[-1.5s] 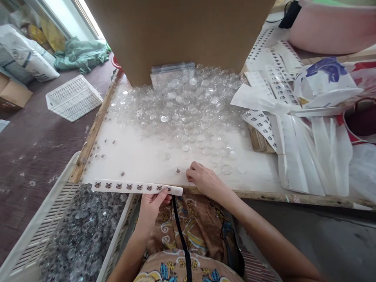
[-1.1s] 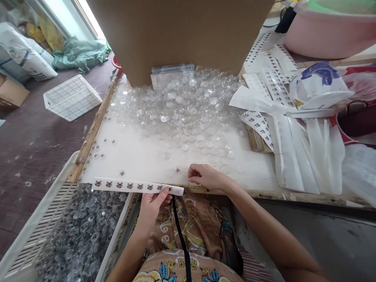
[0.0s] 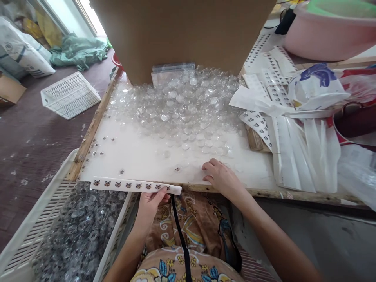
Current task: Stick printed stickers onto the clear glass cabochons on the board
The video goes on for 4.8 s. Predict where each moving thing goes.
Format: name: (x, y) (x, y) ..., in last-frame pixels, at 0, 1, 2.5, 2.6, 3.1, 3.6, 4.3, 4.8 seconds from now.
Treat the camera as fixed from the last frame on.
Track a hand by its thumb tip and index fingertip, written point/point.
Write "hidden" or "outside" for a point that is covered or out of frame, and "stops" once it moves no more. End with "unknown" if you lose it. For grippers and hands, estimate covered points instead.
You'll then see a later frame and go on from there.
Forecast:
white cat sticker strip: (136, 186) (130, 187) (120, 191) (121, 190) stops
left hand: (167, 188)/(167, 190) (160, 187)/(163, 190) (148, 190)/(152, 191) stops
right hand: (207, 175)/(203, 172) (205, 170)/(204, 169) (169, 157)/(163, 154) (171, 156)/(165, 151) (176, 155)/(171, 150) (176, 162)/(174, 162) (172, 157)/(169, 155) (172, 156)/(171, 158)

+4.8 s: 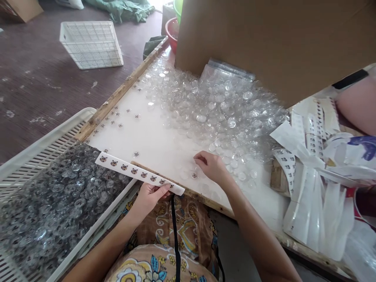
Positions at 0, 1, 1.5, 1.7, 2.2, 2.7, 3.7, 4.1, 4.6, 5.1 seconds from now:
left hand: (171, 186)/(171, 188) (170, 186)/(170, 187) (170, 183)/(171, 184) (170, 183)/(172, 184) (170, 186)/(170, 188) (167, 182)/(169, 184) (162, 184)/(163, 188) (160, 182)/(160, 186) stops
right hand: (198, 159)/(194, 160) (182, 152)/(179, 154) (186, 145)/(186, 146) (179, 142)/(173, 138) (177, 143)/(176, 141) (173, 179)/(170, 170) (179, 164)/(180, 166) (177, 163)/(174, 159) (168, 181)/(163, 180) (183, 154)/(185, 156)

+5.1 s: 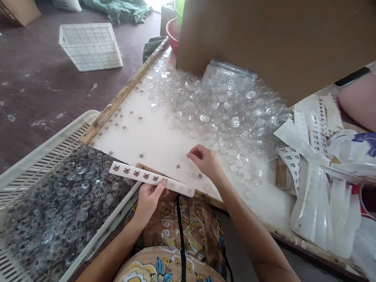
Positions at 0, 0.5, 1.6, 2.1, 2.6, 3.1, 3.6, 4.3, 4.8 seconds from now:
white cat sticker strip: (152, 178) (152, 177) (159, 176) (160, 175) (169, 182) (171, 184) (170, 187) (173, 190) (181, 190)
glass cabochon with cat sticker: hidden (188, 155) (163, 152) stops
glass cabochon with cat sticker: (200, 175) (200, 175) (200, 175) (200, 175) (196, 174) (192, 173) (185, 172) (170, 170) (170, 170)
right hand: (189, 154)/(191, 156) (185, 155)/(183, 156) (189, 143)/(190, 144) (185, 145)/(181, 142) (174, 181)/(172, 184) (195, 172)/(195, 174) (195, 169)/(189, 165) (176, 184)/(173, 182) (200, 168)/(200, 170)

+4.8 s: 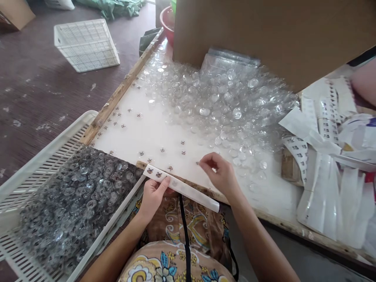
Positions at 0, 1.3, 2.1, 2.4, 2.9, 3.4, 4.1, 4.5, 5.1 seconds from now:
white cat sticker strip: (181, 187) (192, 189) (190, 188) (189, 189) (199, 194) (200, 193) (199, 194) (205, 199) (207, 196)
glass cabochon with cat sticker: (198, 163) (185, 166) stops
glass cabochon with cat sticker: hidden hidden (204, 152) (198, 154) (190, 153) stops
glass cabochon with cat sticker: hidden hidden hidden hidden hidden (209, 163) (205, 165) (198, 165) (198, 165)
left hand: (170, 178)/(172, 188) (173, 177)/(175, 188) (172, 174)/(173, 184) (172, 174)/(173, 184) (170, 175)/(175, 179) (172, 171)/(175, 179) (174, 171)/(177, 178) (178, 175)/(181, 185) (174, 171)/(180, 181)
right hand: (200, 164)/(200, 166) (183, 181)/(177, 182) (208, 152)/(207, 154) (202, 153)/(199, 153) (182, 178)/(178, 181) (214, 167)/(213, 169) (208, 165)/(205, 164) (182, 178)/(180, 175) (197, 179)/(196, 181)

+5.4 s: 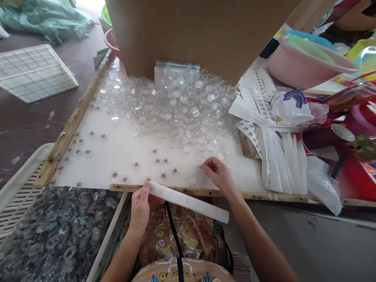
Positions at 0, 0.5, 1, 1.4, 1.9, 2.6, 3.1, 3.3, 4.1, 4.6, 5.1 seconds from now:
white cat sticker strip: (187, 201) (186, 202) (186, 203) (175, 199) (187, 202) (341, 162) hidden hidden hidden hidden hidden
white cat sticker strip: hidden hidden hidden hidden (165, 207) (176, 188) (188, 188) (173, 187) (137, 205) (121, 212) (146, 200)
glass cabochon with cat sticker: (136, 164) (136, 164) (136, 164) (136, 164) (136, 164) (136, 164) (136, 164) (136, 164) (136, 164) (120, 160) (114, 166)
glass cabochon with cat sticker: (154, 151) (154, 151) (154, 151) (154, 151) (154, 151) (154, 151) (154, 151) (154, 151) (154, 151) (127, 148) (126, 148)
glass cabochon with cat sticker: (201, 166) (199, 168) (183, 172) (183, 172) (183, 172) (183, 172) (183, 172) (183, 172) hidden hidden hidden
left hand: (149, 183)/(159, 189) (149, 183)/(159, 189) (142, 183)/(154, 189) (144, 199)/(151, 186) (176, 207)/(174, 203) (172, 184)/(163, 181) (177, 183)/(170, 182) (163, 182)/(157, 180) (145, 202)/(146, 204) (129, 207)/(130, 211) (152, 199)/(151, 201)
right hand: (203, 164)/(205, 167) (200, 167)/(199, 168) (190, 168)/(189, 166) (175, 201)/(171, 202) (195, 203)/(195, 205) (346, 161)/(345, 165) (249, 164)/(248, 155) (205, 197)/(198, 197) (154, 177)/(145, 170) (137, 175)/(128, 167) (205, 182)/(194, 181)

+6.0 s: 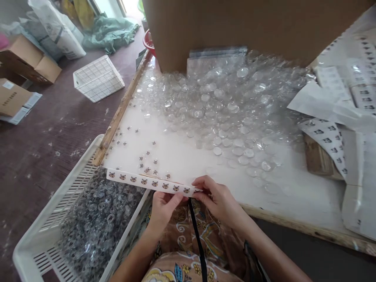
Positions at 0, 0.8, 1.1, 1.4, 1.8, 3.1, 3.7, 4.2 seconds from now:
white cat sticker strip: (152, 183) (137, 192) (136, 191) (140, 187) (139, 192) (148, 188) (155, 187) (155, 185)
glass cabochon with cat sticker: hidden (195, 183) (192, 183) (191, 180) (187, 182) stops
left hand: (182, 191)/(182, 187) (166, 194)/(169, 197) (164, 194)/(168, 196) (169, 191)/(172, 194) (173, 192)/(180, 200) (171, 194)/(176, 200) (178, 195)/(182, 201) (181, 192)/(184, 188)
right hand: (196, 191)/(194, 188) (198, 182)/(197, 184) (196, 182)/(194, 184) (197, 177)/(192, 172) (183, 193)/(178, 195) (219, 171)/(212, 165) (216, 166)/(211, 163) (189, 193)/(186, 191)

